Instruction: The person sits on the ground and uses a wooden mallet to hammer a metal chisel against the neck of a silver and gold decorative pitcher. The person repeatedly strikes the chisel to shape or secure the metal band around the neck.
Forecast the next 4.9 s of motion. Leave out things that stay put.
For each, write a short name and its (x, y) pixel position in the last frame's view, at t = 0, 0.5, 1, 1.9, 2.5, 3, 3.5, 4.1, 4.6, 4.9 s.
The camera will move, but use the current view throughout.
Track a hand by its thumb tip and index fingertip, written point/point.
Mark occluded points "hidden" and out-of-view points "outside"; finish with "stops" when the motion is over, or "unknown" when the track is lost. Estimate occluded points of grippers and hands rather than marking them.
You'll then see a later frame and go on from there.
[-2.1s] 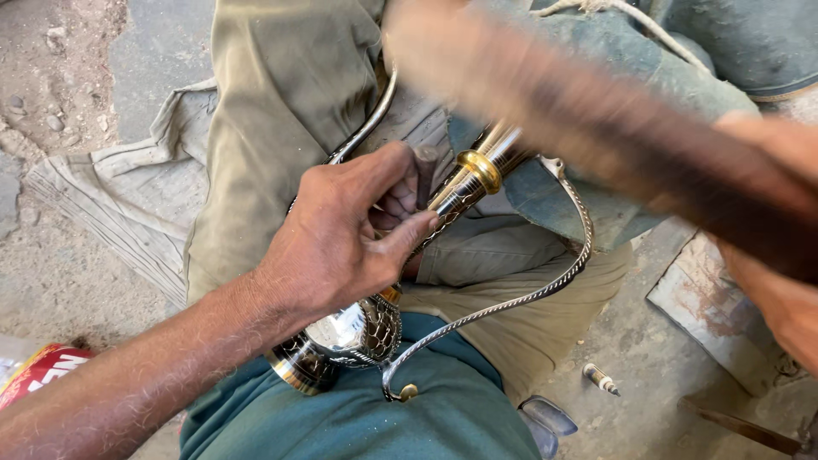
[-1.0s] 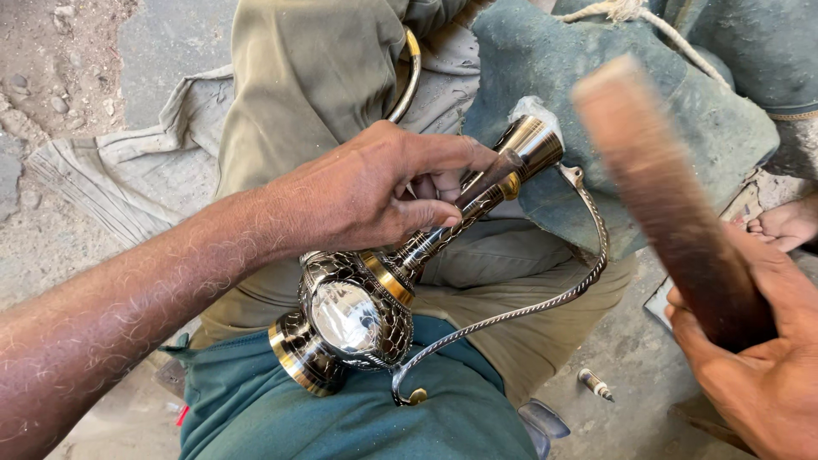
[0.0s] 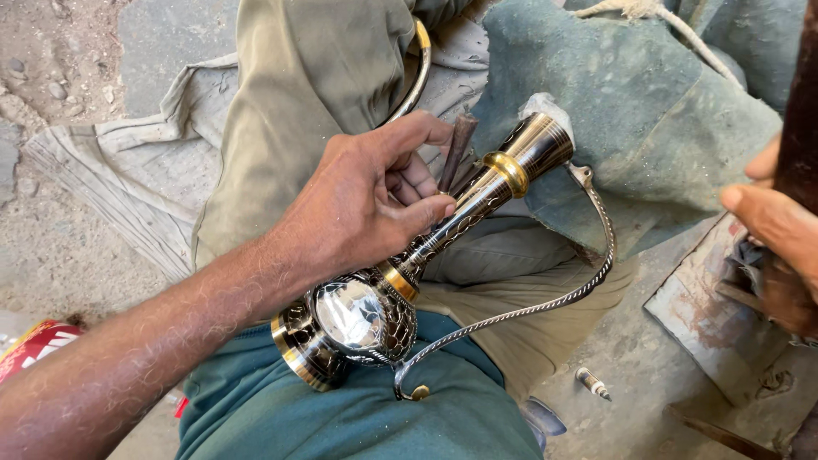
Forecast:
wooden mallet stick: (803, 115) (761, 316) (635, 191) (589, 321) (670, 409) (716, 253) (739, 198) (765, 292) (607, 228) (703, 228)
metal chisel: (455, 153) (468, 153) (495, 182) (522, 247) (546, 231) (507, 198) (489, 189) (466, 180) (487, 211) (512, 221)
left hand: (444, 205)/(455, 140) (461, 206)/(473, 141) (475, 226)/(503, 165) (479, 256)/(545, 230) (513, 237)/(579, 219) (472, 238)/(531, 177) (462, 235)/(497, 171) (465, 231)/(455, 183) (471, 243)/(489, 194) (473, 247)/(518, 204)
right hand: (698, 223)/(712, 191) (700, 249)/(703, 241) (645, 270)/(672, 243) (551, 375)/(569, 363) (555, 364)/(576, 367) (621, 343)/(657, 322) (659, 296)/(683, 238) (673, 294)/(703, 269) (655, 304)/(667, 279) (666, 303)/(661, 309)

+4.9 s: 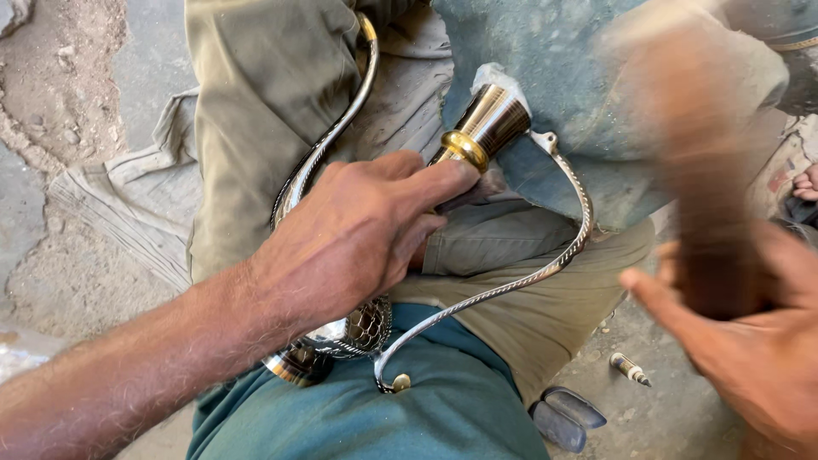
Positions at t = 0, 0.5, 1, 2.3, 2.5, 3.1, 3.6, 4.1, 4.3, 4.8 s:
wooden mallet stick: (703, 179) (608, 273) (593, 286) (590, 252) (599, 259) (681, 286) (680, 257) (733, 185) (782, 153) (803, 257)
metal chisel: (470, 193) (494, 214) (498, 237) (368, 228) (396, 198) (533, 190) (539, 206) (531, 164) (512, 140) (470, 124)
silver and gold pitcher: (368, 307) (368, 307) (368, 307) (399, 288) (392, 285) (377, 273) stops
left hand: (436, 225)/(473, 175) (444, 213)/(505, 192) (469, 219)/(509, 214) (391, 259)/(384, 226) (408, 237)/(413, 196) (498, 201)/(559, 174) (503, 183)/(567, 180) (487, 190)/(562, 139) (475, 182)/(515, 120) (460, 176)/(472, 111)
right hand: (673, 267)/(669, 274) (596, 350)/(620, 333) (553, 357)/(582, 344) (508, 256)/(530, 252) (515, 263)/(539, 261) (552, 312)/(589, 294) (547, 304)/(581, 271) (618, 274)/(642, 228) (659, 248)/(679, 198) (758, 213)/(763, 196)

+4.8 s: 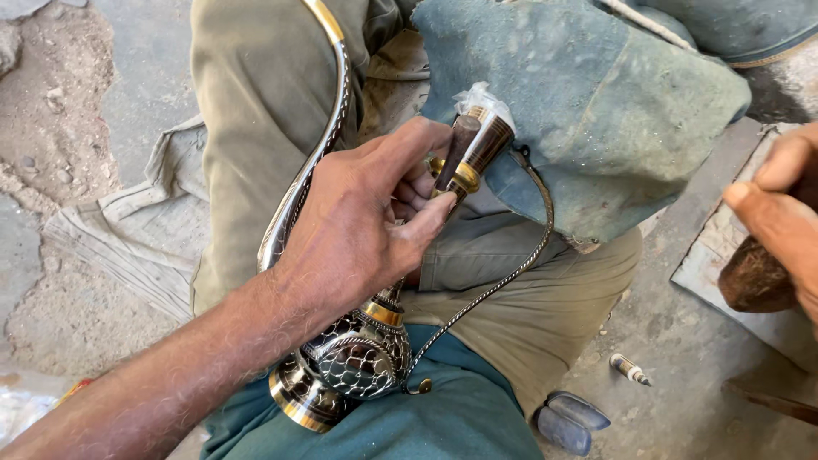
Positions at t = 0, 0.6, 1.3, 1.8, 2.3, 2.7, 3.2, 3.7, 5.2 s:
wooden mallet stick: (782, 256) (671, 278) (594, 319) (603, 345) (614, 352) (586, 328) (584, 329) (716, 359) (679, 108)
metal chisel: (455, 153) (526, 216) (532, 237) (522, 262) (542, 240) (528, 237) (519, 251) (504, 192) (453, 151)
left hand: (449, 202)/(456, 141) (513, 202)/(546, 191) (525, 224)/(515, 219) (516, 234)/(514, 250) (515, 239)/(588, 230) (483, 216)/(550, 218) (490, 231)/(551, 231) (470, 224)/(516, 177) (455, 203)/(460, 132)
right hand: (737, 215)/(741, 198) (568, 323)/(597, 296) (531, 357)/(551, 342) (526, 372)/(547, 362) (536, 378)/(560, 366) (528, 369)/(559, 349) (535, 367)/(567, 357) (632, 334)/(683, 317) (721, 233)/(717, 197)

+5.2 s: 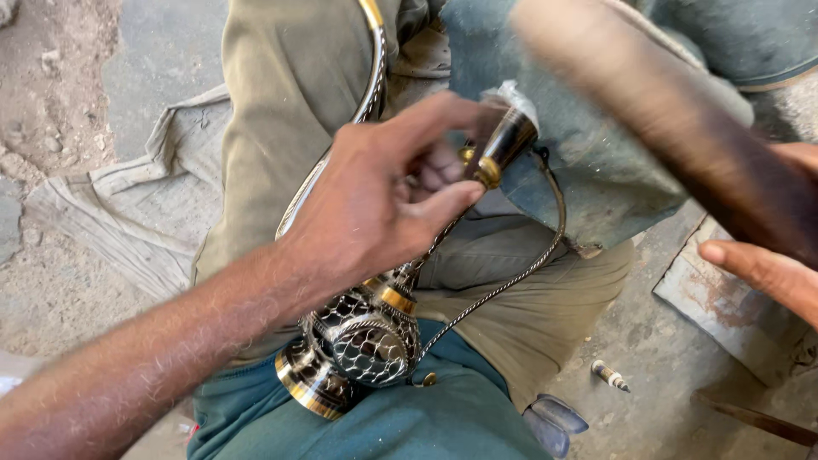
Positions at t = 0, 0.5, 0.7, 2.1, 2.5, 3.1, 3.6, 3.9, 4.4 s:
wooden mallet stick: (677, 128) (663, 268) (612, 270) (669, 423) (671, 316) (630, 289) (661, 219) (707, 96) (722, 48)
metal chisel: (479, 147) (532, 196) (535, 211) (549, 243) (529, 201) (513, 214) (500, 185) (474, 152) (422, 142)
left hand: (476, 198)/(489, 128) (494, 216)/(554, 174) (490, 205)/(553, 191) (502, 240)/(546, 234) (474, 229)/(527, 189) (475, 239)/(528, 201) (465, 216)/(508, 164) (461, 201)/(476, 138) (433, 194)/(415, 139)
right hand: (710, 247)/(706, 214) (574, 320)/(602, 292) (564, 325)/(588, 294) (568, 355)/(596, 365) (571, 356)/(630, 317) (604, 344)/(656, 308) (683, 291)/(719, 225) (673, 219)/(682, 172) (685, 152)/(698, 86)

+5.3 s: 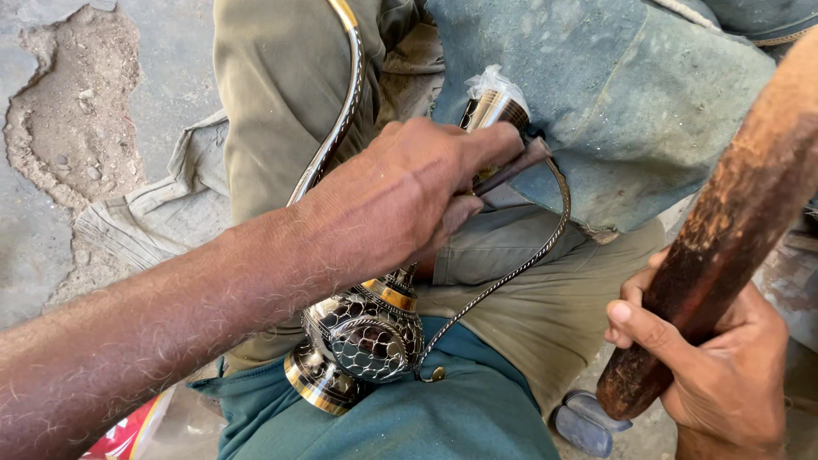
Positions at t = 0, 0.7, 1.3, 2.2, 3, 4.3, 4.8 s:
wooden mallet stick: (722, 230) (605, 255) (701, 387) (708, 305) (741, 375) (687, 158) (656, 85)
metal chisel: (511, 167) (524, 205) (511, 239) (516, 203) (523, 250) (478, 155) (430, 135)
left hand: (480, 206)/(522, 149) (471, 198)/(545, 178) (472, 257)/(552, 224) (478, 231)/(534, 190) (484, 230)/(549, 237) (456, 200)/(480, 128) (438, 189)/(410, 152)
right hand: (621, 304)/(653, 262) (573, 319)/(599, 288) (588, 357)/(609, 361) (603, 353)/(633, 340) (576, 365)/(605, 356) (727, 246)/(767, 181) (746, 112)/(762, 65)

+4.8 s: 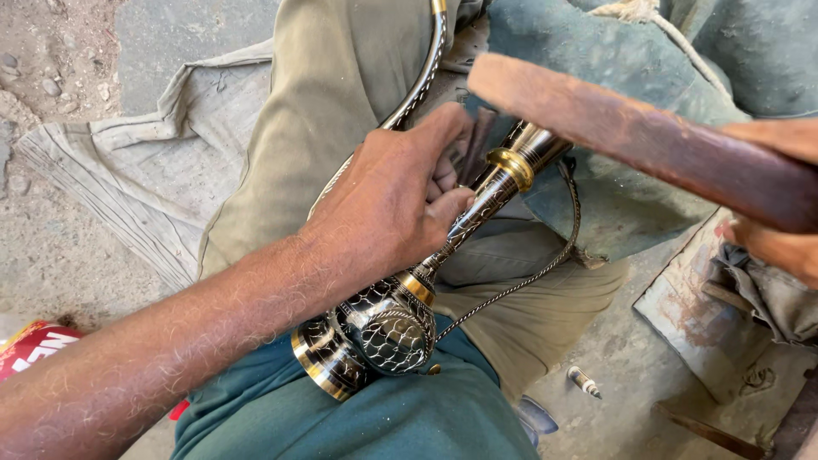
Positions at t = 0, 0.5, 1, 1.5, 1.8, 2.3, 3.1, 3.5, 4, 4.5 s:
wooden mallet stick: (652, 143) (664, 133) (703, 310) (692, 383) (605, 350) (700, 378) (646, 309) (657, 328) (607, 316) (637, 317)
metal chisel: (476, 146) (473, 134) (547, 235) (544, 261) (540, 270) (554, 229) (541, 245) (530, 250) (512, 255) (556, 209)
left hand: (470, 198)/(452, 157) (477, 191)/(477, 128) (494, 257)/(577, 222) (499, 269)/(566, 246) (496, 271)/(561, 262) (508, 255)/(572, 208) (487, 264)/(566, 230) (485, 263)/(537, 238) (495, 270)/(543, 245) (520, 227)/(578, 192)
right hand: (718, 185)/(736, 149) (720, 218)/(726, 186) (578, 363)/(613, 334) (562, 386)/(581, 379) (554, 386)/(580, 383) (588, 383)/(622, 371) (596, 358)/(634, 334) (609, 360)/(645, 339) (619, 351)/(663, 343) (535, 338)/(575, 315)

